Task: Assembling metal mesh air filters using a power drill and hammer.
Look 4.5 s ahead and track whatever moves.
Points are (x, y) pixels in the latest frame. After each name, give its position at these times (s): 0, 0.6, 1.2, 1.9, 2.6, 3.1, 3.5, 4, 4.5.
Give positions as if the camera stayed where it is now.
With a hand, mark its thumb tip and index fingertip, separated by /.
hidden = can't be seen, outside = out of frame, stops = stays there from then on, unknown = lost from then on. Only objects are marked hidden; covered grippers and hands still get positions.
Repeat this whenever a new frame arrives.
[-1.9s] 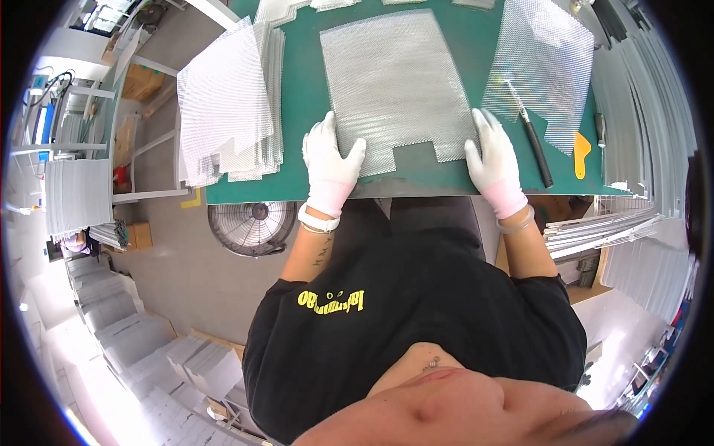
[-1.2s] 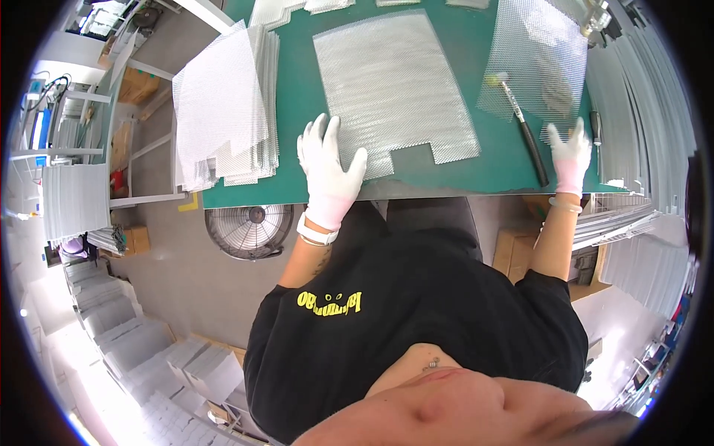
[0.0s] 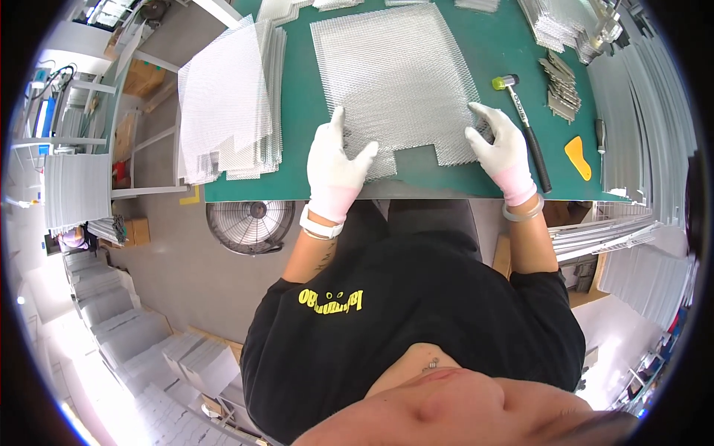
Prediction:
stack of notched metal mesh sheets: (393, 98) (394, 93) (401, 116) (401, 129) (401, 129) (401, 129) (401, 129) (401, 129) (411, 128)
gray-green plastic latch: hidden hidden hidden (521, 123) (415, 211) (415, 210) (411, 218) (411, 208) (438, 217)
left hand: (373, 145)/(337, 106) (375, 147)/(347, 113) (367, 173)/(360, 136) (376, 200)/(388, 193) (390, 197)/(396, 194) (393, 201)/(401, 201) (403, 206)/(411, 215) (393, 203)/(409, 201) (442, 184)/(452, 148)
right hand: (470, 130)/(472, 105) (462, 135)/(465, 112) (555, 54)/(565, 50) (528, 135)/(522, 122) (429, 202)/(427, 196) (425, 204)/(424, 199) (441, 197)/(433, 201) (439, 199)/(433, 198) (457, 205)/(442, 199)

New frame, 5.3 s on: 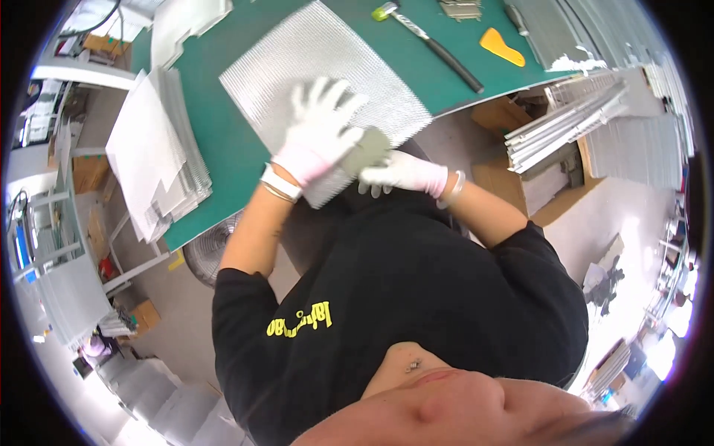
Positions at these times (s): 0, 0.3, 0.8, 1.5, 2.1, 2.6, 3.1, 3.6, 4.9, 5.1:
stack of notched metal mesh sheets: (319, 94) (307, 79) (307, 79) (307, 79) (321, 95) (291, 47) (291, 35) (282, 42) (217, 42) (148, 62)
gray-green plastic latch: (366, 152) (337, 127) (337, 127) (337, 127) (326, 160) (304, 91) (297, 77) (298, 84) (299, 153) (242, 187)
aluminum frame strip: hidden (563, 125) (454, 158) (376, 268) (409, 239) (408, 236) (423, 232) (403, 232) (391, 267) (353, 279)
left hand: (356, 133)/(363, 95) (389, 184)/(400, 150) (351, 214)/(350, 203) (281, 213)/(316, 205) (374, 147)/(387, 136) (360, 62)/(364, 55) (355, 52)/(359, 45) (354, 49)/(365, 45) (211, 229)/(175, 199) (159, 261)/(146, 239)
right hand: (361, 179)/(360, 183) (508, 145)/(507, 141) (363, 231)/(368, 221) (563, 21)/outside (413, 95)/(399, 93) (399, 115)/(394, 82) (398, 125)/(394, 91) (390, 104)/(382, 73) (402, 106)/(374, 65) (353, 103)/(311, 39)

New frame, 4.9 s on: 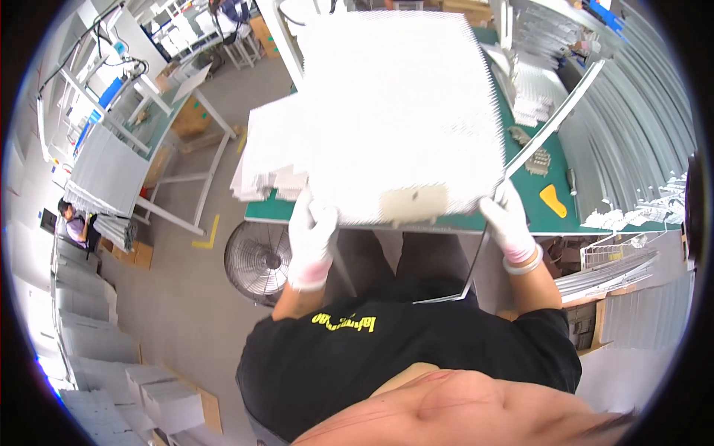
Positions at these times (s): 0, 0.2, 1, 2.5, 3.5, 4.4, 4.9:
stack of notched metal mesh sheets: (399, 114) (364, 92) (396, 35) (411, 154) (435, 166) (429, 271) (428, 271)
gray-green plastic latch: (413, 202) (380, 194) (409, 114) (408, 197) (408, 189) (413, 201) (413, 199)
aluminum frame strip: (433, 300) (414, 282) (407, 202) (409, 203) (408, 191) (413, 199) (414, 196)
left hand: (331, 210)/(313, 179) (288, 195)/(283, 179) (346, 124)/(341, 121) (349, 177)/(345, 167) (340, 156)/(338, 145) (388, 242)/(392, 219) (379, 226)/(390, 217)
right hand: (480, 200)/(474, 173) (464, 179)/(457, 142) (476, 106)/(478, 96) (468, 161)/(466, 145) (515, 117)/(508, 109) (522, 303)/(530, 284) (526, 304)/(531, 284)

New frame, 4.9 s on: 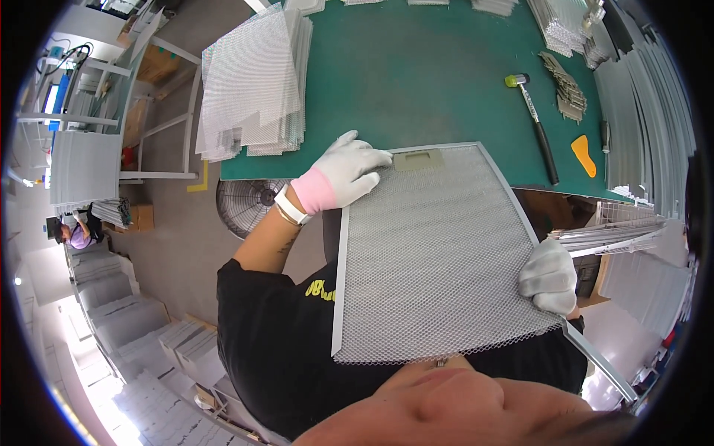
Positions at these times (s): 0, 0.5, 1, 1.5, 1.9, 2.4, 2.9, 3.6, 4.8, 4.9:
stack of notched metal mesh sheets: (435, 253) (432, 254) (414, 115) (413, 81) (416, 74) (415, 74) (435, 93) (419, 96) (409, 116) (401, 120)
gray-green plastic latch: (418, 161) (415, 160) (410, 161) (414, 146) (414, 144) (415, 143) (411, 149) (406, 163) (398, 182) (393, 188)
aluminum frame strip: (418, 148) (415, 149) (411, 165) (414, 153) (414, 152) (415, 151) (411, 155) (407, 172) (398, 191) (394, 197)
left hand: (375, 177)/(387, 162) (350, 170)/(355, 154) (271, 117)/(261, 96) (376, 156)/(349, 132) (375, 151)/(346, 138) (366, 151)/(343, 141) (329, 103)/(327, 86) (302, 76)/(289, 82) (329, 70)/(292, 42) (288, 68)/(246, 51)
right hand: (538, 311)/(549, 291) (530, 309)/(544, 290) (592, 99)/(567, 75) (566, 43)/(552, 28) (546, 46)/(554, 28) (564, 38)/(557, 28) (587, 70)/(582, 57) (566, 53)/(575, 1) (441, 52)/(385, 14) (442, 49)/(382, 13)

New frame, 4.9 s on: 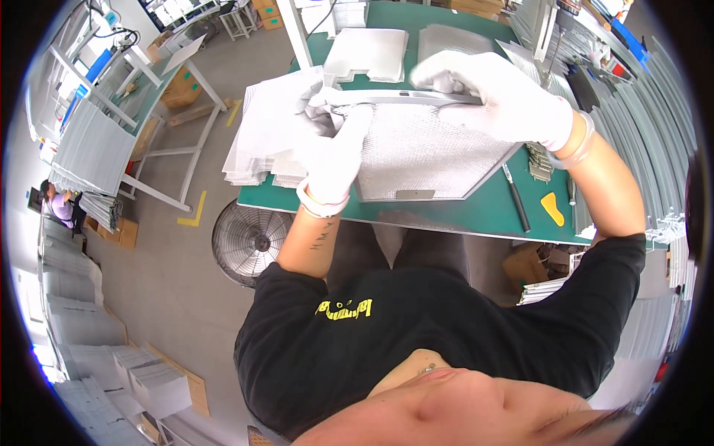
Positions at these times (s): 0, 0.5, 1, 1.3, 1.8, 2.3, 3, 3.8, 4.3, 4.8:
stack of notched metal mesh sheets: (424, 148) (418, 142) (416, 143) (422, 137) (458, 143) (426, 120) (422, 117) stops
gray-green plastic latch: (414, 194) (407, 193) (406, 194) (412, 191) (393, 146) (374, 103) (370, 103) (377, 100) stops
aluminum frame strip: (414, 201) (407, 200) (406, 201) (412, 198) (347, 101) (362, 98) (359, 98) (365, 94) stops
black-handled hammer with yellow-green tip: (512, 185) (512, 185) (512, 185) (512, 185) (521, 192) (597, 184) (609, 159) (522, 191) stops
power drill with gray screw feeder: (560, 20) (560, 20) (560, 20) (560, 20) hidden hidden hidden hidden (542, 61) (540, 61)
left hand: (363, 102)/(335, 84) (356, 102)/(336, 86) (352, 99)/(337, 81) (351, 102)/(348, 89) (514, 148)/(543, 135) (527, 151)/(522, 100) (525, 140)/(520, 95) (524, 140)/(512, 134) (521, 135)/(512, 133) (519, 139)/(519, 132)
right hand: (451, 109)/(422, 83) (447, 105)/(411, 78) (448, 105)/(414, 82) (483, 88)/(462, 47) (522, 207)/(529, 187) (590, 218)/(599, 183) (594, 195)/(601, 156) unknown

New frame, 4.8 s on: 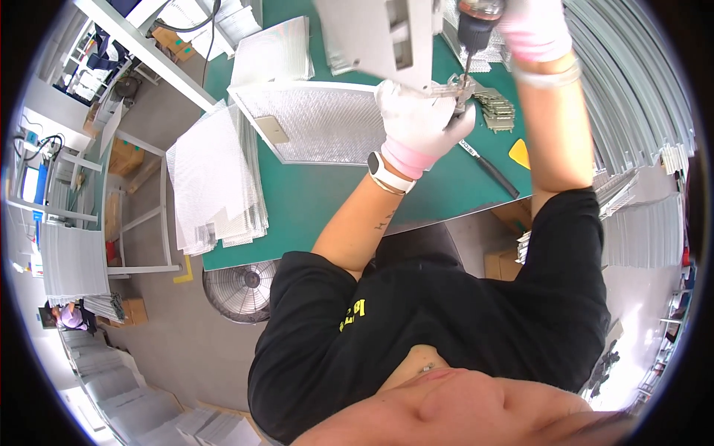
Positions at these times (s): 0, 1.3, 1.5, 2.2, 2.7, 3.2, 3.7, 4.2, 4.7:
stack of notched metal mesh sheets: (332, 123) (279, 104) (334, 128) (363, 199) (378, 191) (441, 262) (448, 268) stops
gray-green plastic latch: (272, 129) (274, 130) (274, 130) (320, 150) (345, 130) hidden hidden hidden hidden
aluminum frame strip: (258, 129) (265, 116) (259, 131) (313, 140) (343, 116) (436, 234) (436, 241) (440, 248) (441, 250)
power drill with gray screw feeder: (446, 25) (450, 75) (468, 53) (473, 53) (476, 28) (498, 175) (479, 156) (459, 168) (469, 184)
left hand: (461, 109)/(457, 101) (448, 114)/(455, 110) (450, 118)/(437, 105) (359, 275)/(361, 264) (346, 142)/(329, 130) (426, 240)/(416, 232) (427, 251)/(419, 237) (437, 254)/(437, 232) (437, 255)/(443, 229)

